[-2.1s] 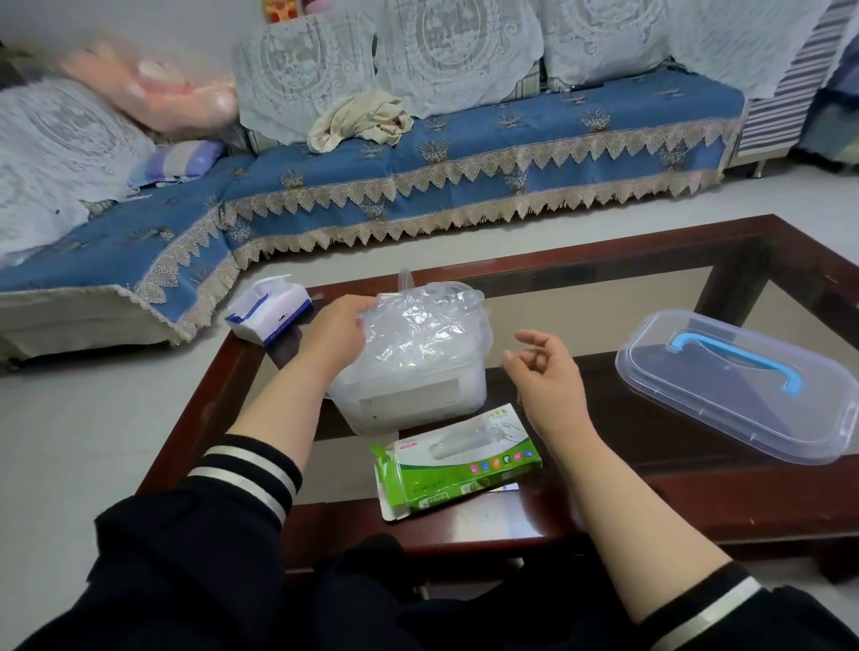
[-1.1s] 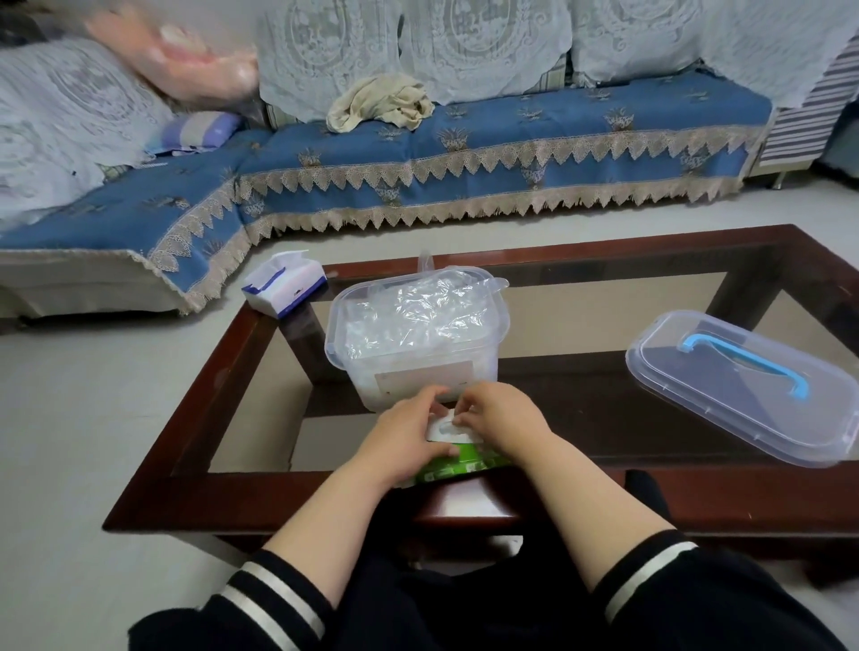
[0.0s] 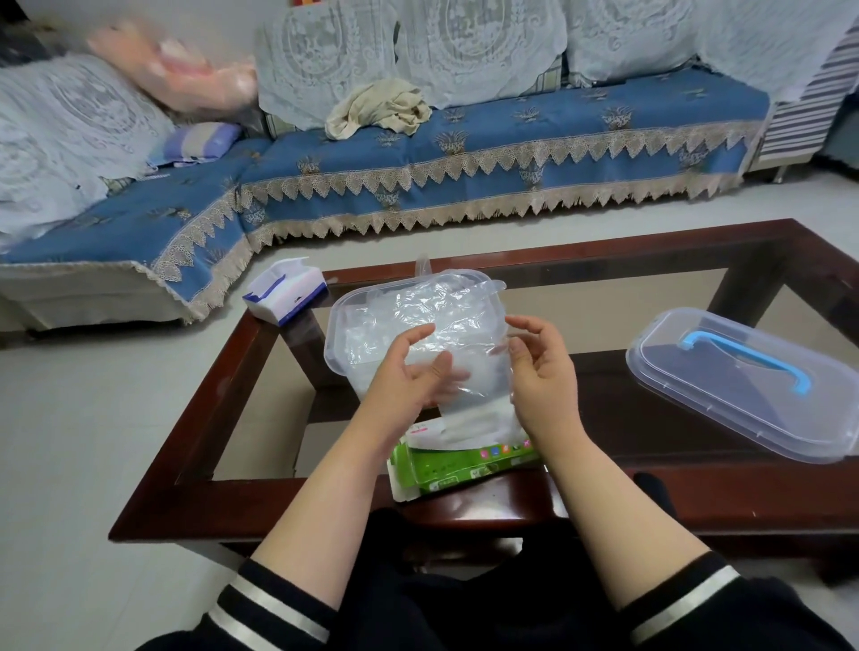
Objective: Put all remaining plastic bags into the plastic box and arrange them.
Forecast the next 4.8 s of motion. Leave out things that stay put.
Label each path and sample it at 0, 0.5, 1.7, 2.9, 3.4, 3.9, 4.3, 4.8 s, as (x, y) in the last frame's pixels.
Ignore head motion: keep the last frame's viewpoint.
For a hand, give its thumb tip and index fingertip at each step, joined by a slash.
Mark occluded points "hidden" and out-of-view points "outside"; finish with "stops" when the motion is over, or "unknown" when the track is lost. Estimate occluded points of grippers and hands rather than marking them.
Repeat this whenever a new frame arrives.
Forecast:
clear plastic glove: (467, 369) (456, 305) (423, 311) (423, 311) (423, 311) hidden hidden hidden
clear plastic glove: hidden hidden hidden (456, 441) (459, 408) (467, 388) (495, 366) (437, 294)
left hand: (450, 350)/(439, 328) (410, 261)/(416, 236) (467, 463)/(452, 394) (465, 484)/(459, 415) (468, 472)/(458, 413) (412, 319)/(431, 316) (494, 328)/(491, 315) (405, 300)/(396, 263)
right hand: (514, 340)/(506, 320) (596, 314)/(610, 293) (460, 421)/(465, 424) (462, 438)/(449, 432) (480, 368)/(477, 376) (508, 352)/(498, 350) (534, 337)/(526, 335) (523, 339)/(538, 314)

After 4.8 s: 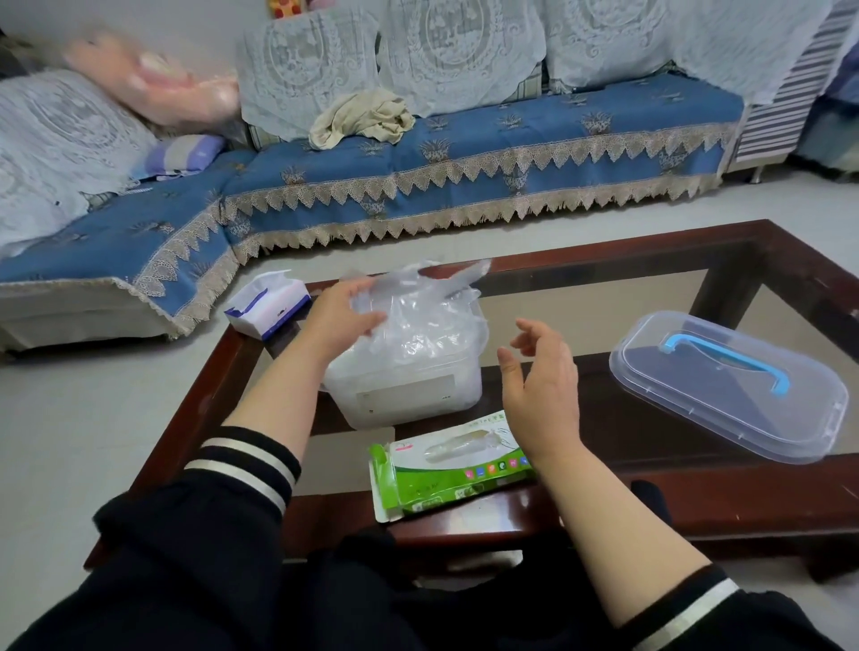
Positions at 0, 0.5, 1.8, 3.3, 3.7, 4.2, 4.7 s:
green and white glove carton: (452, 464) (436, 470) (438, 476) (430, 481) (445, 468) stops
clear plastic glove: (416, 306) (410, 324) hidden hidden hidden hidden hidden
clear plastic glove: hidden hidden (452, 395) (406, 325) (406, 325) hidden hidden
clear plastic glove: hidden hidden hidden hidden (443, 442) (445, 385) (448, 365)
left hand: (384, 313)/(375, 276) (346, 303)/(349, 309) (393, 359)/(415, 351) (353, 318)/(364, 324) (451, 478)/(433, 405) (414, 412)/(427, 403) (424, 322)/(426, 348)
right hand: (502, 350)/(517, 324) (428, 444)/(434, 412) (483, 360)/(483, 362) (431, 460)/(430, 429) (441, 429)/(448, 432) (482, 360)/(478, 362) (479, 367)/(476, 370)

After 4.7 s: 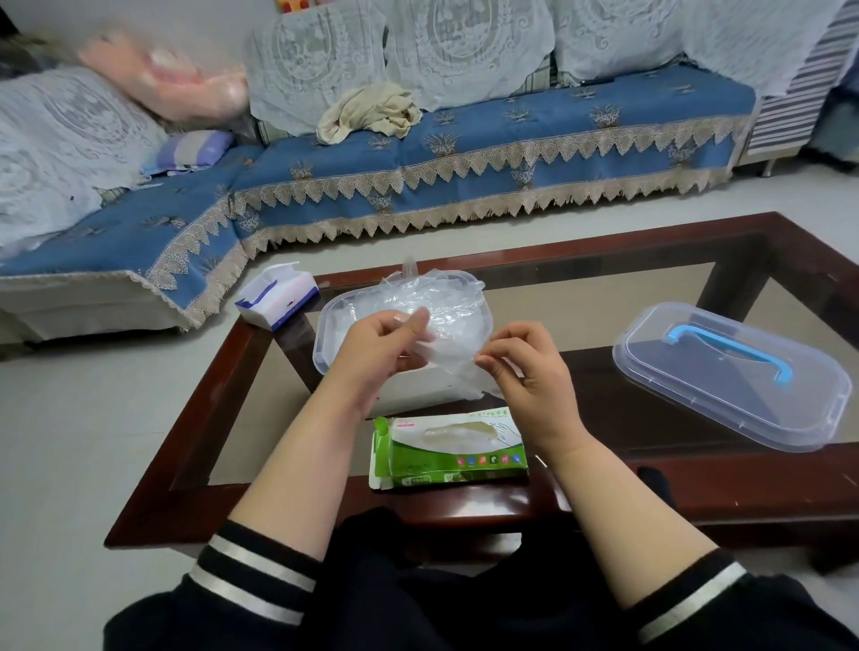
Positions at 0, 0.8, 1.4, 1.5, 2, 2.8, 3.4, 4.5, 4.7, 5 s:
clear plastic glove: (452, 352) (415, 300) (416, 307) (416, 307) (416, 307) hidden hidden hidden hidden hidden
clear plastic glove: hidden hidden hidden hidden (450, 418) (471, 379) (415, 313) stops
left hand: (429, 309)/(431, 334) (359, 300)/(375, 267) (418, 356)/(414, 361) (450, 412)/(440, 389) (450, 457)/(438, 390) (460, 344)/(441, 311) (384, 274)/(383, 261) (459, 453)/(444, 386) (448, 450)/(437, 388) (463, 465)/(442, 392)
right hand: (482, 353)/(479, 356) (486, 344)/(497, 330) (444, 441)/(444, 419) (445, 440)/(449, 429) (454, 382)/(455, 387) (503, 339)/(499, 342) (511, 333)/(512, 321) (443, 421)/(449, 424) (447, 404)/(446, 410) (444, 436)/(445, 420)

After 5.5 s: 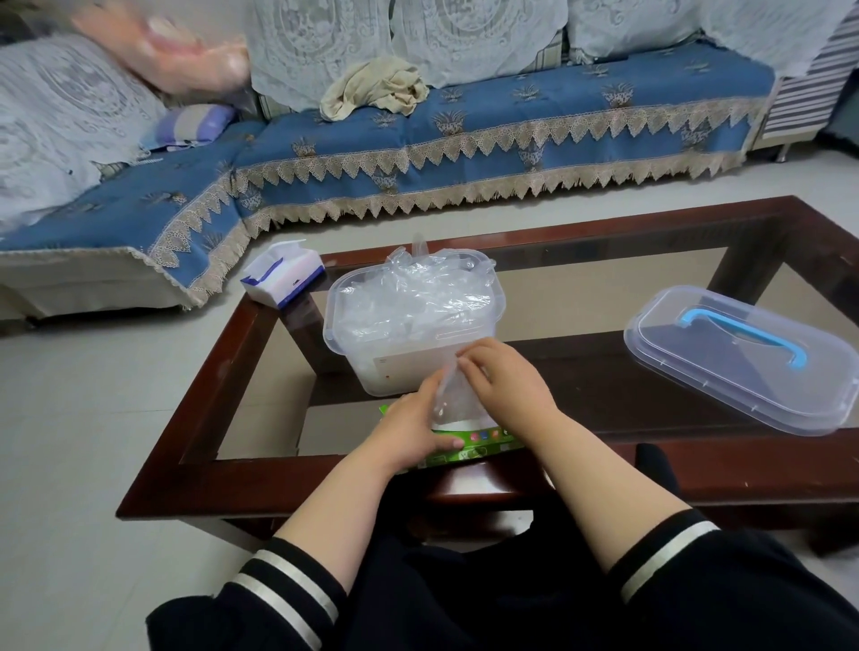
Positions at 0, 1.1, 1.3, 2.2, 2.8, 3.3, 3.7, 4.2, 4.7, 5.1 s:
green and white glove carton: (467, 436) (460, 435) (460, 435) (460, 435) (460, 435) (460, 435) (450, 442) (455, 441) (447, 432) (447, 432)
clear plastic glove: (456, 392) (482, 314) (465, 338) (405, 282) (413, 313) (407, 306) (407, 306) (407, 306) (407, 306) hidden
clear plastic glove: hidden hidden hidden hidden hidden hidden (451, 418) (447, 393) (436, 381) (445, 347)
left hand: (463, 443)/(447, 368) (460, 261)/(482, 248) (422, 276)/(456, 279) (392, 292)/(371, 270) (388, 328)/(401, 308) (404, 310)/(405, 299) (457, 454)/(437, 381) (440, 451)/(437, 392) (381, 332)/(423, 352) (439, 324)/(435, 333)
right hand: (464, 357)/(458, 361) (505, 316)/(478, 308) (468, 346)/(462, 348) (423, 301)/(444, 257) (438, 331)/(422, 297) (424, 321)/(438, 328) (448, 429)/(448, 408) (455, 355)/(455, 357) (459, 353)/(450, 342) (437, 386)/(458, 322)

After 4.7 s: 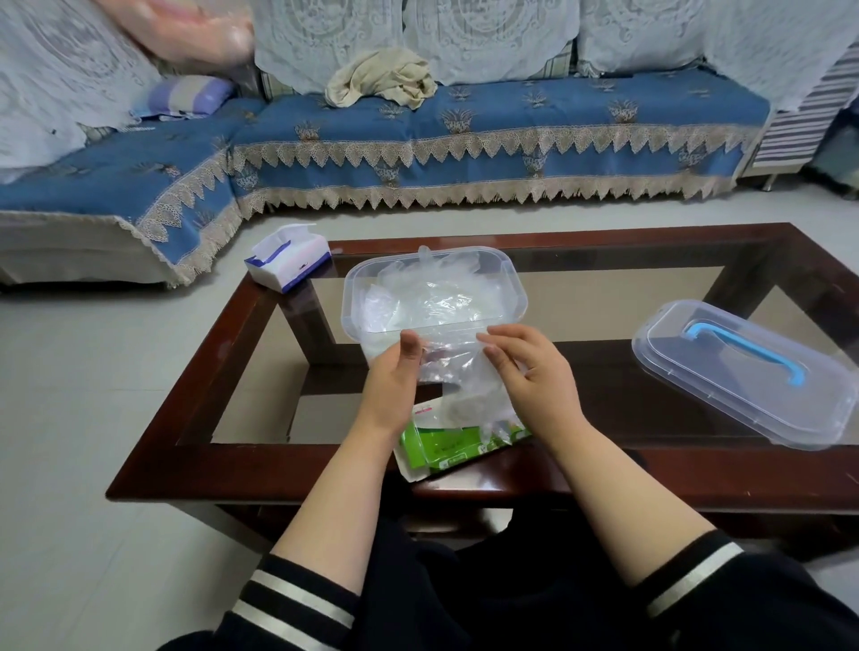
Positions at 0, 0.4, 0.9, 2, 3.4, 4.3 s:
clear plastic glove: (463, 376) (471, 342) (457, 268) (455, 259) (345, 283) (417, 272)
left hand: (419, 322)/(451, 346) (470, 319)/(465, 327) (407, 232)/(391, 198) (409, 238)/(438, 197) (234, 254)/(266, 247) (370, 265)/(369, 275)
right hand: (485, 349)/(475, 338) (461, 381)/(484, 319) (515, 350)/(530, 319) (511, 251)/(521, 234) (416, 215)/(436, 198) (456, 259)/(472, 236)

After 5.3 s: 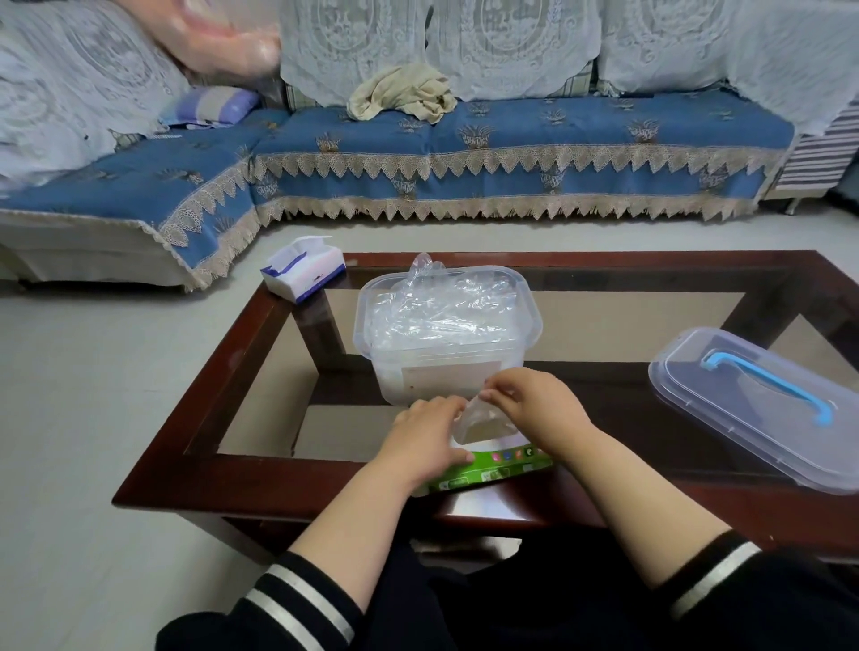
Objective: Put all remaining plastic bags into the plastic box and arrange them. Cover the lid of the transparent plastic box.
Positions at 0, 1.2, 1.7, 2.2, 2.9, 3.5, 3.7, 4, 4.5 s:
clear plastic glove: (481, 417) (489, 414) (520, 432) (536, 403) (498, 272) (459, 309) (460, 308) (445, 324) (463, 320)
left hand: (476, 451)/(468, 403) (460, 384)/(453, 384) (519, 377)/(512, 338) (505, 364)/(500, 352) (450, 255)/(461, 227) (417, 312)/(399, 283) (424, 301)/(423, 271) (410, 346)/(436, 306) (408, 311)/(406, 290)
right hand: (480, 392)/(486, 397) (535, 359)/(523, 369) (517, 358)/(527, 338) (572, 337)/(587, 314) (624, 336)/(626, 334) (560, 344)/(565, 336) (497, 293)/(499, 277) (465, 343)/(462, 312) (530, 287)/(527, 286)

